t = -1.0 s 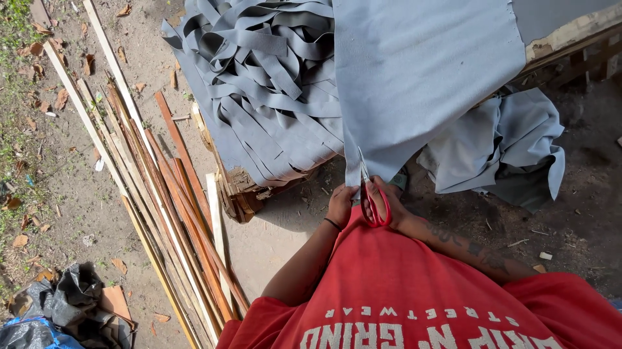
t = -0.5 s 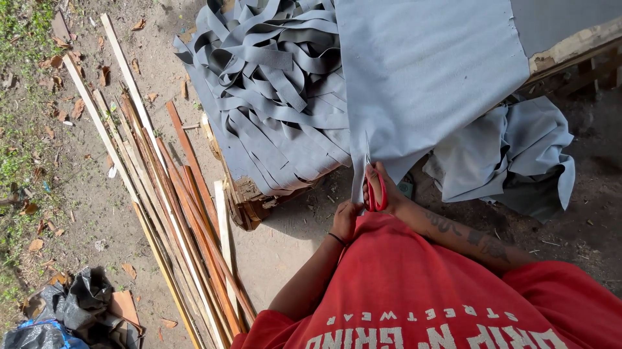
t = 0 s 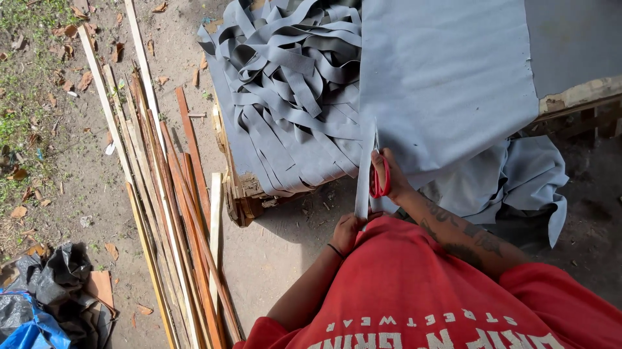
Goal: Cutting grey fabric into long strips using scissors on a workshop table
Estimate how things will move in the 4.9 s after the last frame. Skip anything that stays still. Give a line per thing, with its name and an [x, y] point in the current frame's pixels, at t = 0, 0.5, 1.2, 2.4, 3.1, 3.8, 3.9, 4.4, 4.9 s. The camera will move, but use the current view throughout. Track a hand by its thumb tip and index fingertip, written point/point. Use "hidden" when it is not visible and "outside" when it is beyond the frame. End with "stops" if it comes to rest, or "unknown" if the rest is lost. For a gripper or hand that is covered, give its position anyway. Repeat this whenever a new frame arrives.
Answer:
red-handled scissors: [377, 163] [375, 137] [382, 85] outside outside outside outside [507, 48] outside
grey fabric sheet: [442, 73] [443, 62] [445, 54] [450, 45] [446, 37] [424, 35] [424, 35] [424, 35] [490, 8]
long grey fabric strip: [363, 179] [360, 162] [363, 148] [368, 109] [374, 92] [379, 81] [376, 68] [333, 60] [333, 60]
left hand: [365, 212]/[362, 220] [361, 230]/[356, 236] [361, 236]/[356, 240] [363, 242]/[364, 241] [368, 236]/[368, 239] [336, 186]/[339, 176] [293, 166]/[296, 153] [296, 133]/[277, 133] [413, 92]/[397, 82]
right hand: [375, 146]/[373, 153] [369, 122]/[368, 132] [377, 74]/[376, 91] outside/[382, 5] outside outside outside [498, 58]/[518, 40] [561, 8]/outside

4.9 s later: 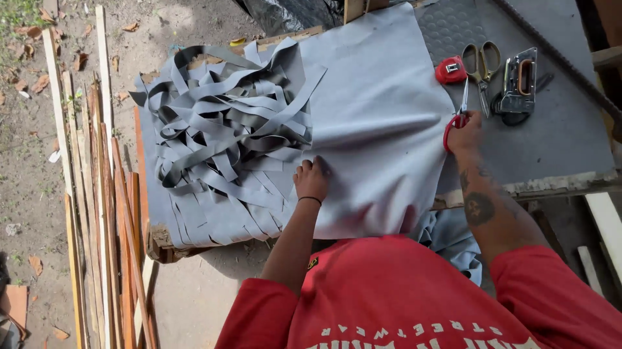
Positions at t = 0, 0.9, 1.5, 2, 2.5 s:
red-handled scissors: [459, 118] [387, 294] [343, 316] [335, 317] [331, 311]
grey fabric sheet: [374, 126] [368, 160] [359, 236] [359, 244] [362, 246]
left hand: [327, 171]/[315, 159] [320, 246]/[313, 238] [320, 286]/[318, 275] [321, 293]/[318, 283] [321, 294]/[316, 288]
right hand: [451, 124]/[465, 111] [380, 304]/[384, 291] [331, 312]/[333, 304] [327, 308]/[328, 314] [327, 297]/[324, 311]

